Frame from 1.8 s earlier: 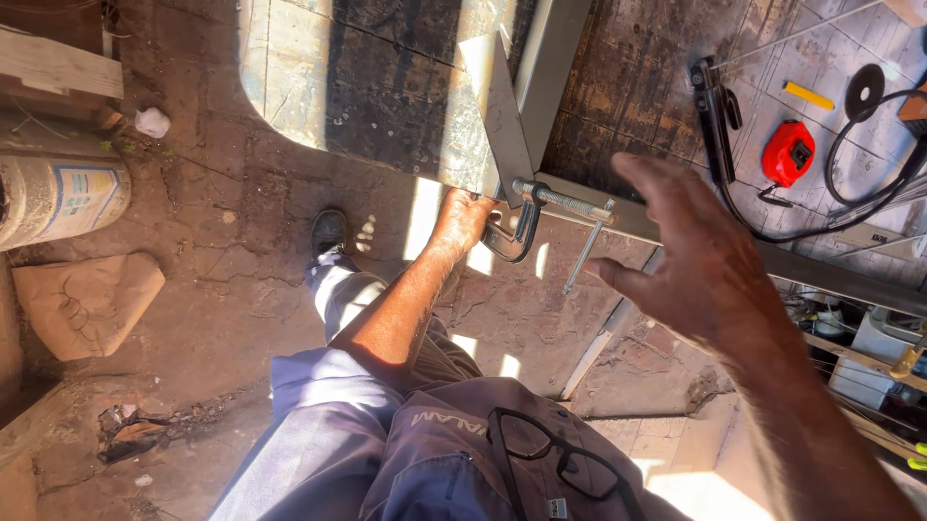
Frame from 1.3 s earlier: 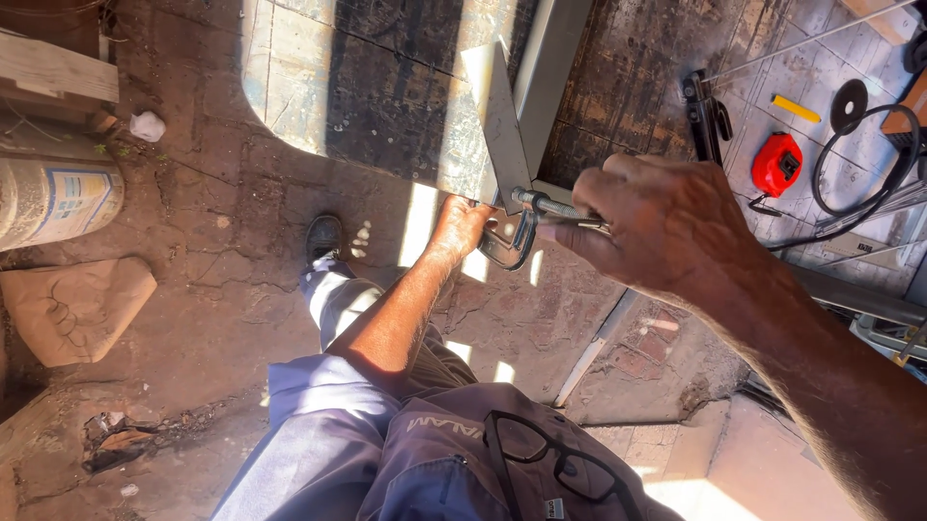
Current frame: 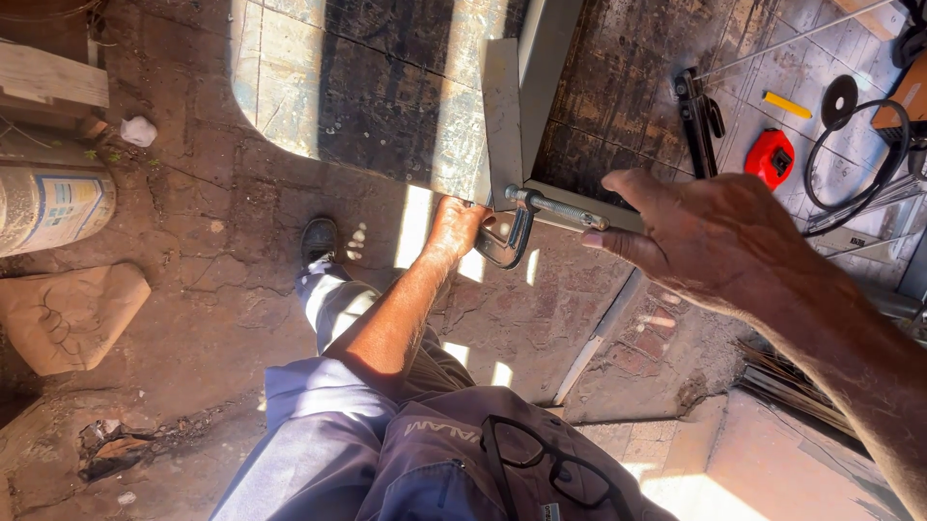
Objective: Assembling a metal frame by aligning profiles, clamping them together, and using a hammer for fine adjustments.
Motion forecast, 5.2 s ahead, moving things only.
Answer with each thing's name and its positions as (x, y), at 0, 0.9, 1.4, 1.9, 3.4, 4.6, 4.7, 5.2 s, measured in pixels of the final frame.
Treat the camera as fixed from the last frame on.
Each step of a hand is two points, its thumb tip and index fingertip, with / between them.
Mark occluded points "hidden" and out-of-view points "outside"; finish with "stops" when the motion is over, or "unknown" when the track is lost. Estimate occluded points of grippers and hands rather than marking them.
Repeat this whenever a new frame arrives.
metal C-clamp: (526, 219) (530, 222) (528, 223) (530, 226) (532, 211) (535, 215) (535, 217) (544, 215)
left hand: (490, 211)/(496, 202) (484, 212)/(494, 205) (498, 223)/(502, 223) (479, 199)/(489, 211) (512, 200)/(479, 194) (514, 203)/(486, 182) stops
right hand: (592, 246)/(615, 187) (593, 260)/(601, 222) (577, 243)/(597, 222) (582, 232)/(591, 216) (581, 199)/(576, 188) (579, 198)/(589, 198) (580, 200)/(591, 195) (604, 176)/(584, 156)

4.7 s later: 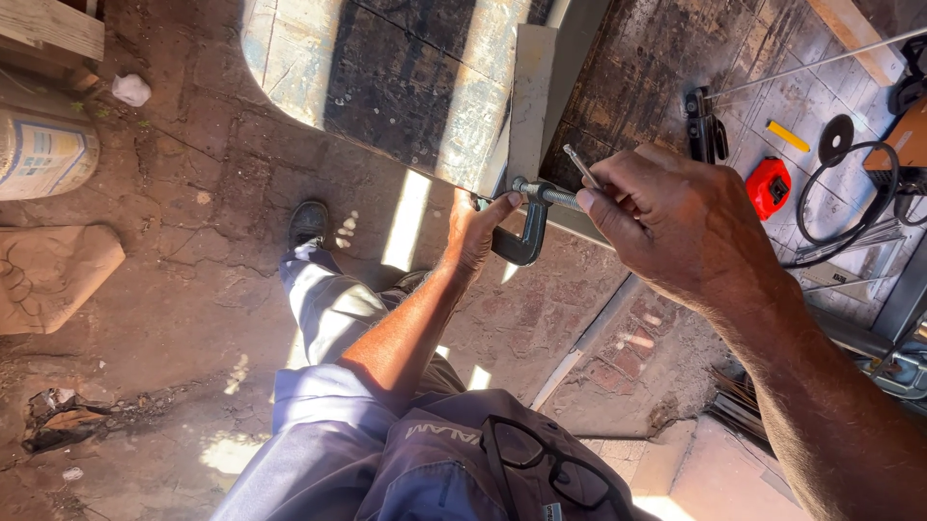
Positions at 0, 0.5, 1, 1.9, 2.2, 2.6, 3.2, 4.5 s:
right hand: (589, 194)/(600, 191) (618, 169)/(599, 147) (643, 204)/(644, 179) (605, 240)/(609, 195) (620, 180)/(630, 232) (646, 191)/(644, 134) (637, 225)/(628, 158) (596, 262)/(604, 210)

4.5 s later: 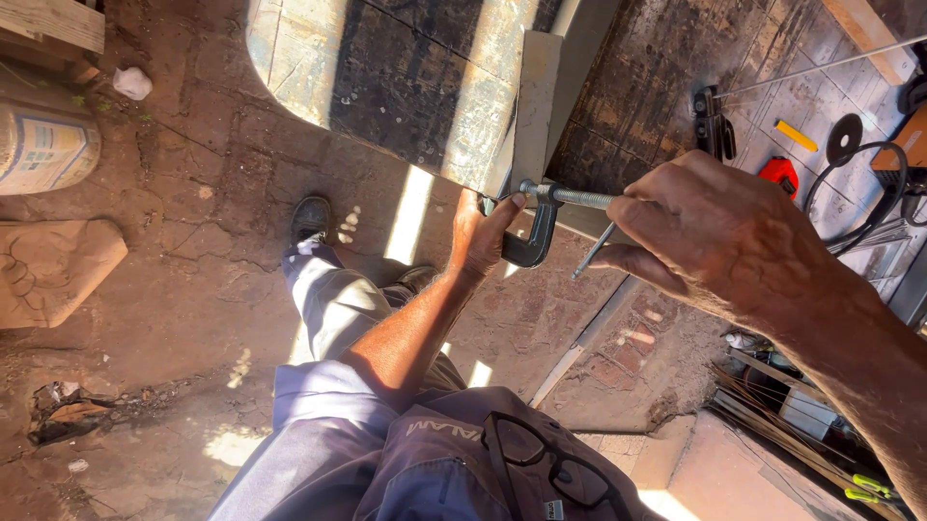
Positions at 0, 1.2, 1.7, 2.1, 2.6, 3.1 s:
metal C-clamp: (546, 213) (550, 214) (544, 214) (535, 216) (519, 199) (519, 199)
left hand: (517, 197)/(498, 181) (520, 196)/(498, 180) (523, 196)/(494, 175) (520, 193)/(489, 169) (476, 195)/(470, 197) (482, 206)/(484, 190)
right hand: (607, 264)/(616, 212) (599, 176)/(598, 179) (585, 131)/(600, 151) (661, 109)/(645, 119) (635, 277)/(636, 277) (677, 201)/(659, 189)

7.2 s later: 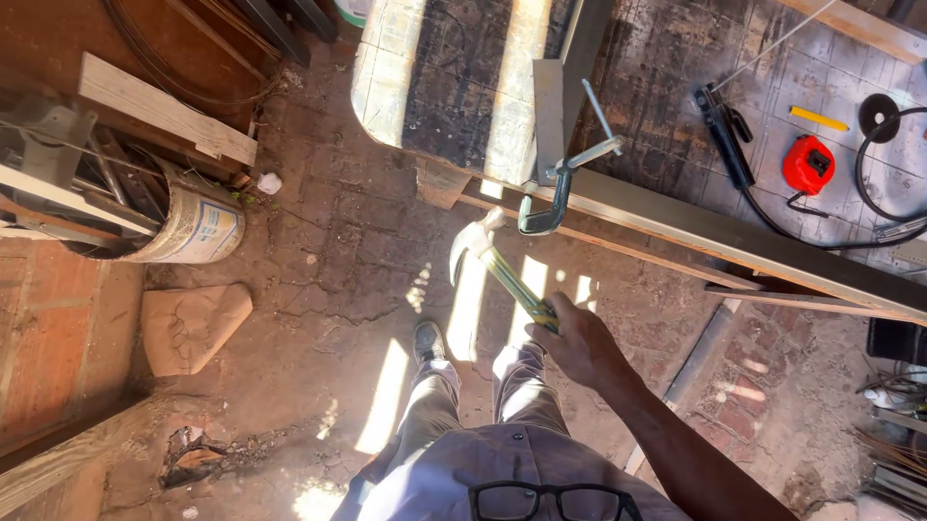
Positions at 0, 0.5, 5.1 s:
claw hammer with yellow-green handle: (513, 285) (493, 267) (761, 128)
right hand: (534, 330)/(542, 314) (487, 289)/(497, 283) outside

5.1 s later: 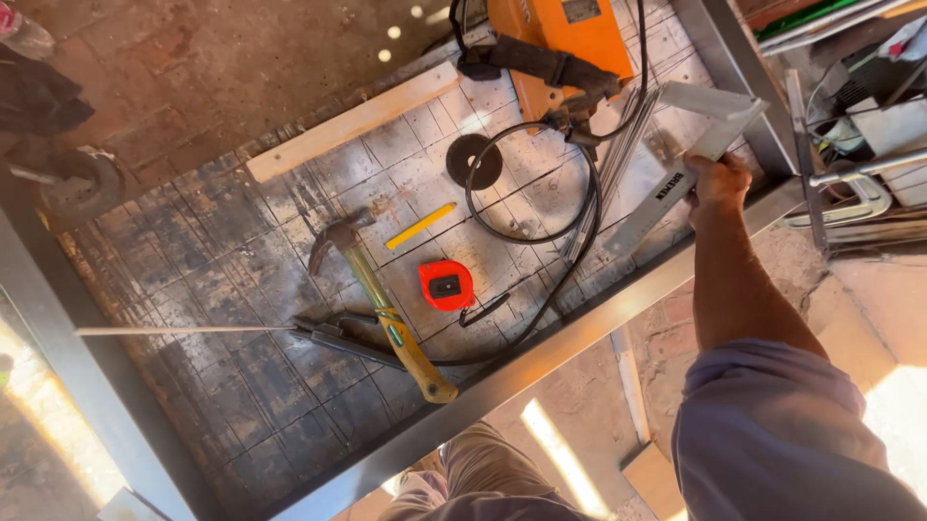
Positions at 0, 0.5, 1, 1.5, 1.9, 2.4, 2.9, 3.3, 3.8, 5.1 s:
Bremen steel try square: (687, 174) (569, 266) (346, 441) outside outside (223, 413) (219, 393) (217, 397) (199, 422) (198, 424)
right hand: (681, 156)/(695, 158) (514, 76)/(530, 69) (400, 433)/(395, 391) outside outside (301, 473)/(290, 465) (294, 455)/(283, 446) (289, 456)/(279, 449) (285, 471)/(274, 464) unknown

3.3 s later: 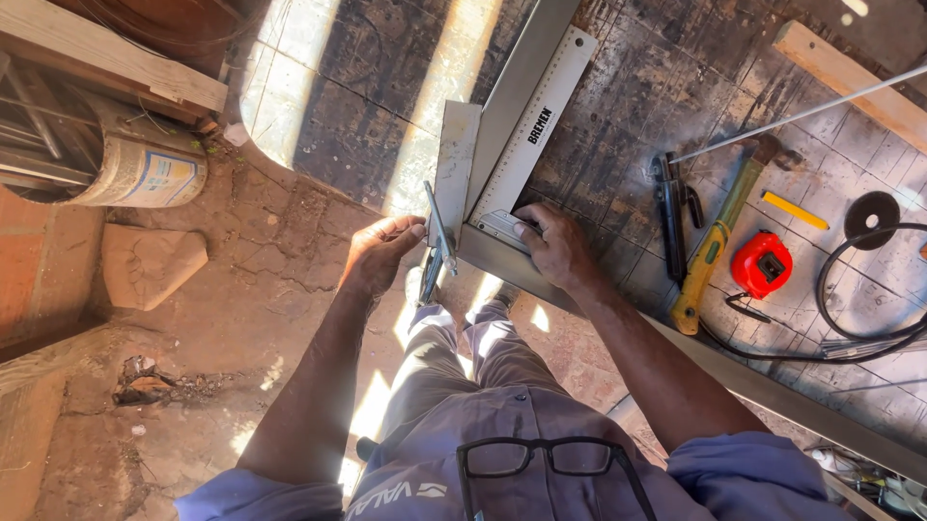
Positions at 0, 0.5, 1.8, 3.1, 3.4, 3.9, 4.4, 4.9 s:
claw hammer with yellow-green handle: (720, 232) (720, 232) hidden (605, 85) (606, 87) (628, 90) (625, 105) (625, 105)
right hand: (519, 228)/(515, 215) (535, 237)/(534, 224) unknown

